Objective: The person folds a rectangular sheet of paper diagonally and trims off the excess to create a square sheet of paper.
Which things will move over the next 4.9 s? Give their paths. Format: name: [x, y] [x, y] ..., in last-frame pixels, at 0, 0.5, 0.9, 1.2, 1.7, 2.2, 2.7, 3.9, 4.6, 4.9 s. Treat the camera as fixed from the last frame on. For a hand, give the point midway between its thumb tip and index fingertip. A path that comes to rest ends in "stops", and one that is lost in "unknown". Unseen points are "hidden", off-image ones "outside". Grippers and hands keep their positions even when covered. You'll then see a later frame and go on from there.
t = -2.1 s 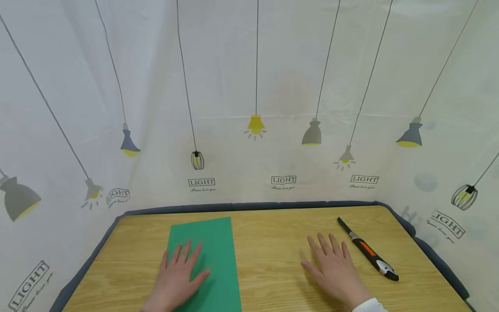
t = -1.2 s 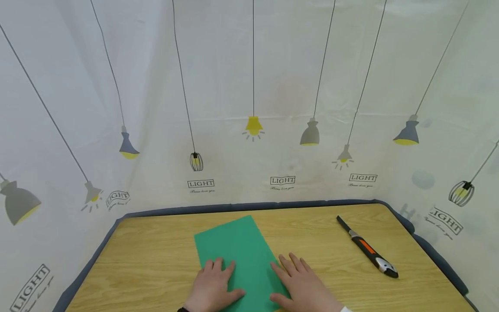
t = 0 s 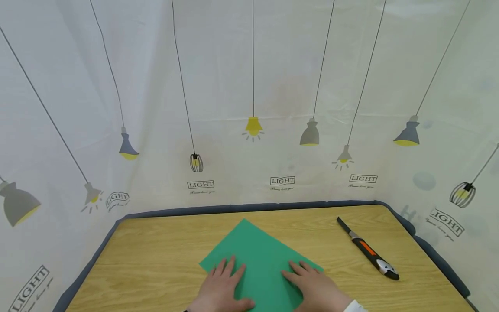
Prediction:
green sheet of paper: [259, 269] [260, 267] [258, 265] [255, 265] [255, 265] [255, 264] [252, 260] [247, 263] stops
left hand: [251, 277] [251, 278] [251, 278] [250, 280] [252, 281] [252, 279] [250, 278] [231, 275] [251, 269] [257, 273]
right hand: [281, 285] [291, 282] [288, 284] unknown

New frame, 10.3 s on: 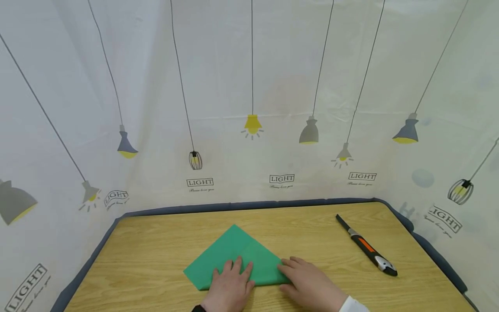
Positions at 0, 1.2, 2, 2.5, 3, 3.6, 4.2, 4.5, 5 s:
left hand: [254, 267] [257, 269] [259, 285] [260, 289] [259, 290] [260, 288] [257, 296] stops
right hand: [277, 272] [273, 278] [273, 279] [272, 279] [266, 283] [254, 291] stops

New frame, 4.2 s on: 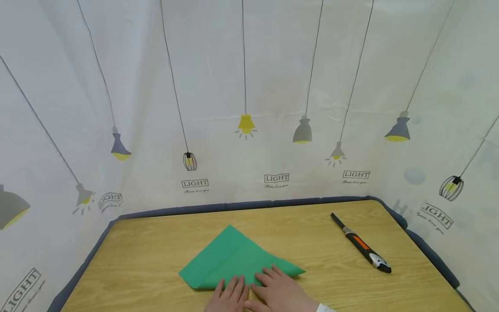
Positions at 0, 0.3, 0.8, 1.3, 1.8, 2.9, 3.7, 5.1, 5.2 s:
right hand: [249, 287] [249, 288] [250, 288] [249, 292] [249, 295] [256, 290] [268, 288] [302, 284] [303, 284]

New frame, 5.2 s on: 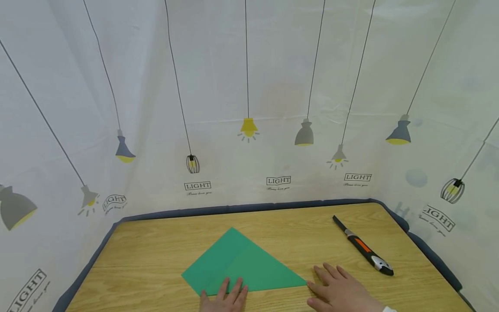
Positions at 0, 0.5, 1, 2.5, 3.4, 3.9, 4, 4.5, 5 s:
green sheet of paper: [238, 266] [239, 265] [241, 260] [259, 266] stops
left hand: [249, 305] [250, 303] [253, 289] [255, 282] [227, 253] [228, 245] [228, 247] [232, 256] [235, 254]
right hand: [305, 286] [305, 288] [304, 290] [284, 256] stops

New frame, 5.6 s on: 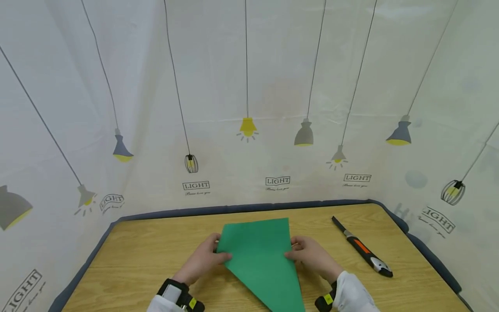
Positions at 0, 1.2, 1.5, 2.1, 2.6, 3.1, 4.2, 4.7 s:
left hand: [232, 242] [229, 238] [227, 238] [227, 238] [226, 237] [223, 238] [227, 233] [228, 234]
right hand: [285, 245] [290, 236] [288, 235] [291, 236] [292, 233] [291, 232] [285, 229] [285, 235]

